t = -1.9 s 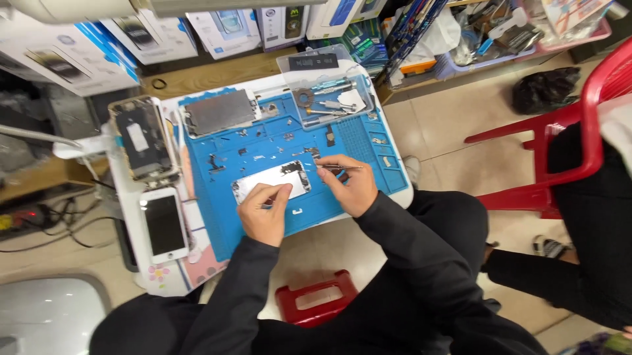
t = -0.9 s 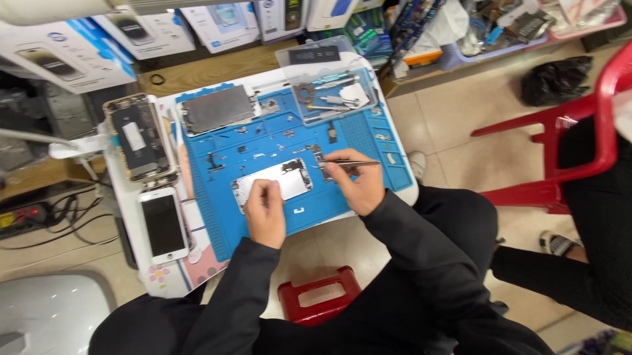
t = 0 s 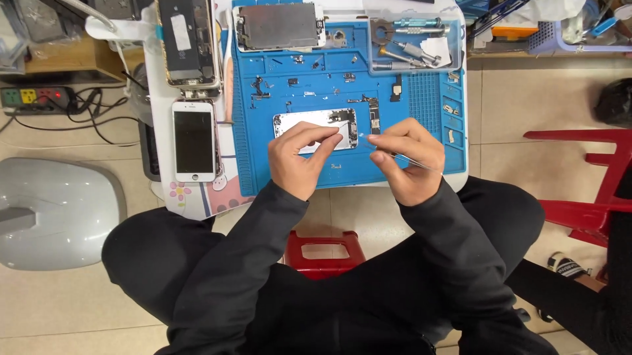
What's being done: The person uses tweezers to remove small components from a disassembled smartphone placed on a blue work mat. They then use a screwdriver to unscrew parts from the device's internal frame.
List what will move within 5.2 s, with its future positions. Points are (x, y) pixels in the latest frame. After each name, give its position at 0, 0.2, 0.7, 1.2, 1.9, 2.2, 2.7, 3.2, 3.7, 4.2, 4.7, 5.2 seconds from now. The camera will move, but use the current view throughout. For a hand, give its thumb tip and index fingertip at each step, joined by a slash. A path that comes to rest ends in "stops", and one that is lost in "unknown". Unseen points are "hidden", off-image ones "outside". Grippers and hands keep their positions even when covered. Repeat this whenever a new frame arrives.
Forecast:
metal tweezers: (403, 157) (399, 156) (393, 158) (399, 156) (398, 157) (399, 159) (395, 164) (398, 167) (406, 172) stops
tiny phone component: hidden hidden (342, 137) (349, 141) (352, 143) (351, 146) (355, 151) (358, 159) (362, 164) (361, 164) (359, 162) (362, 158)
left hand: (337, 132)/(341, 126) (337, 132)/(341, 125) (334, 135)/(344, 125) (340, 141)/(351, 129) (353, 151)/(354, 129) (344, 140)/(354, 141) (353, 145)/(357, 148) (354, 152)/(361, 155) (359, 156)/(368, 160) (358, 158)/(364, 163) (355, 156)/(361, 161) (360, 152)/(364, 158)
right hand: (371, 145)/(368, 137) (366, 142)/(361, 133) (359, 143)/(355, 143) (361, 145)/(359, 144) (365, 145)/(362, 145) (367, 149)/(365, 150) (370, 152)/(365, 152) (375, 158)/(369, 157) (379, 162)/(373, 163) (377, 164)/(372, 165) (377, 163)/(371, 163) (380, 162)/(376, 159)

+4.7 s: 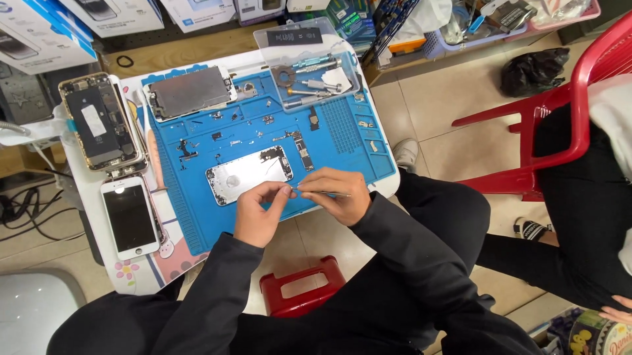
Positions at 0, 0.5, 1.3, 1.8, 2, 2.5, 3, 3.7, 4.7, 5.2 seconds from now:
metal tweezers: (326, 192) (322, 191) (292, 175) (293, 173) (292, 174) (295, 173) (296, 173) (302, 169) (340, 163) (320, 153)
left hand: (288, 187)/(295, 190) (289, 183)/(296, 187) (290, 191)/(282, 175) (289, 191)/(282, 174) (289, 191)/(282, 173) (290, 191)/(283, 173) (290, 189)/(287, 174) (289, 187)/(285, 174) stops
right hand: (303, 188)/(297, 190) (308, 187)/(303, 185) (298, 167)/(293, 168) (298, 169)/(293, 168) (298, 168)/(293, 168) (298, 169)/(292, 168) (298, 169)/(292, 168) (314, 163)/(312, 160) (361, 154)/(352, 145) (359, 131)/(339, 115)

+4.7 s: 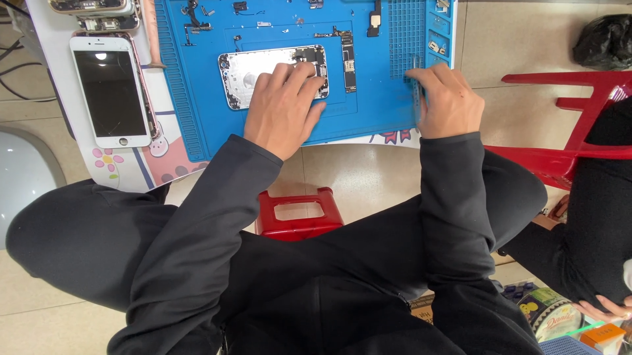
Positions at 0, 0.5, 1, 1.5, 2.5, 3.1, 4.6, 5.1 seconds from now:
metal tweezers: (416, 97) (405, 76) (405, 76) (405, 76) (405, 76) (405, 76) hidden hidden
silver precision screwdriver: hidden hidden outside (372, 69) (350, 68) (345, 73) (313, 64) (315, 62)
right hand: (418, 88)/(411, 74) (433, 56)/(414, 26) outside (359, 71)/(366, 67) (334, 77)/(338, 72) (329, 79)/(334, 73) (326, 68)/(323, 52) (326, 65)/(320, 52)

